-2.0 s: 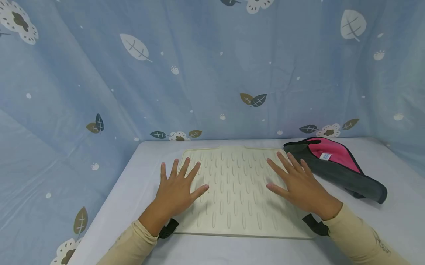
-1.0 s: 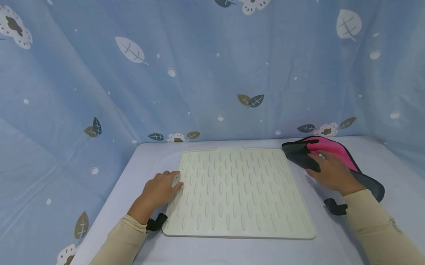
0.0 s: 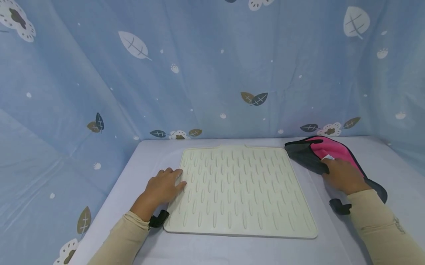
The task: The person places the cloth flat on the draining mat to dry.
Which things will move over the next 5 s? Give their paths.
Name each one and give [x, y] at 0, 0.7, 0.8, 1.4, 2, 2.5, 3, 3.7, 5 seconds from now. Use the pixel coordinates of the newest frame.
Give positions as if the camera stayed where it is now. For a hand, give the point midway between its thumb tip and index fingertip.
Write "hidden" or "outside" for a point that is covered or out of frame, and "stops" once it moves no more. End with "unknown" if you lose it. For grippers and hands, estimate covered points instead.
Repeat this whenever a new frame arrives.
pink and gray cloth with black trim: [333, 160] [330, 157] [329, 156] [322, 157] [308, 162] [294, 165] [275, 165] [255, 167] [238, 171]
right hand: [325, 171] [327, 166] [326, 162] [314, 156] [297, 153] [286, 156] [267, 152] [245, 151] [213, 169]

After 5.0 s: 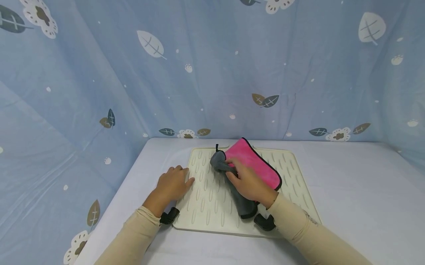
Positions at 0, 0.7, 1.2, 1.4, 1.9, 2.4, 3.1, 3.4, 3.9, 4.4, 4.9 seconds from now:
left hand: [188, 176] [188, 177] [188, 177] [188, 177] [189, 177] [190, 178] [202, 176] [207, 176] [212, 179] [214, 181] [212, 184]
right hand: [223, 168] [222, 184] [241, 182] [251, 181] [264, 181] [271, 181] stops

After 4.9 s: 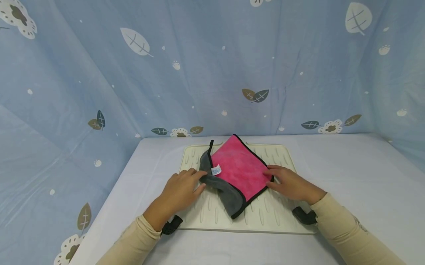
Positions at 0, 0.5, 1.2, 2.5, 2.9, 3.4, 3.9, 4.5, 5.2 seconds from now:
left hand: [204, 182] [201, 184] [203, 183] [210, 195] [209, 195] [211, 198] [212, 197] [208, 196] [207, 195]

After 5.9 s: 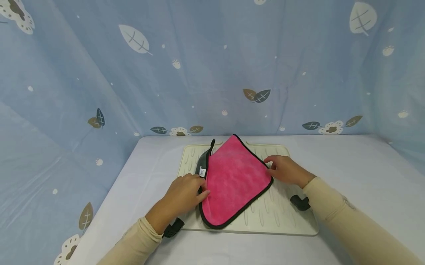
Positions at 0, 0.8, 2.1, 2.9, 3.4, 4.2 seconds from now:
pink and gray cloth with black trim: [232, 180] [232, 181] [235, 188] [240, 190] stops
left hand: [205, 196] [202, 196] [197, 192] [195, 188] stops
right hand: [265, 168] [263, 173] [281, 189] [289, 207] [288, 217] [276, 178]

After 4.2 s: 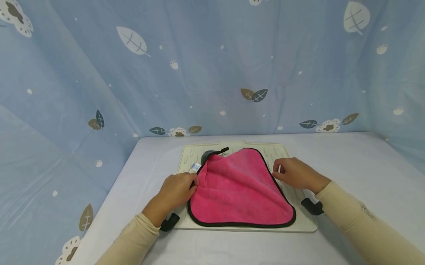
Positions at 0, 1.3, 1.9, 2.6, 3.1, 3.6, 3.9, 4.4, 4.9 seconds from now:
left hand: [194, 188] [194, 189] [194, 190] [194, 190] [195, 190] [209, 170] [208, 168] [204, 167] [199, 165]
right hand: [275, 176] [267, 166] [279, 170] [285, 172] [285, 173] [281, 172] [280, 172] [280, 168] [282, 161]

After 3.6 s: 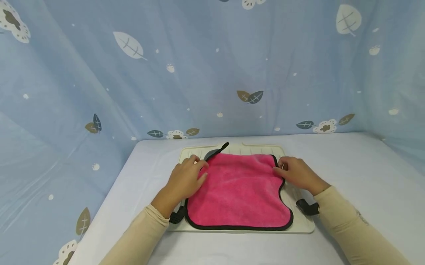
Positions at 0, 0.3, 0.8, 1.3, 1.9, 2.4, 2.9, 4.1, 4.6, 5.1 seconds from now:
left hand: [205, 172] [205, 169] [201, 169] [196, 167] [196, 167] [196, 161] [196, 161] [199, 167] [219, 203] [217, 228]
right hand: [277, 173] [277, 173] [276, 169] [279, 162] [275, 159] [276, 159] [271, 163] [264, 170] [251, 206] [249, 229]

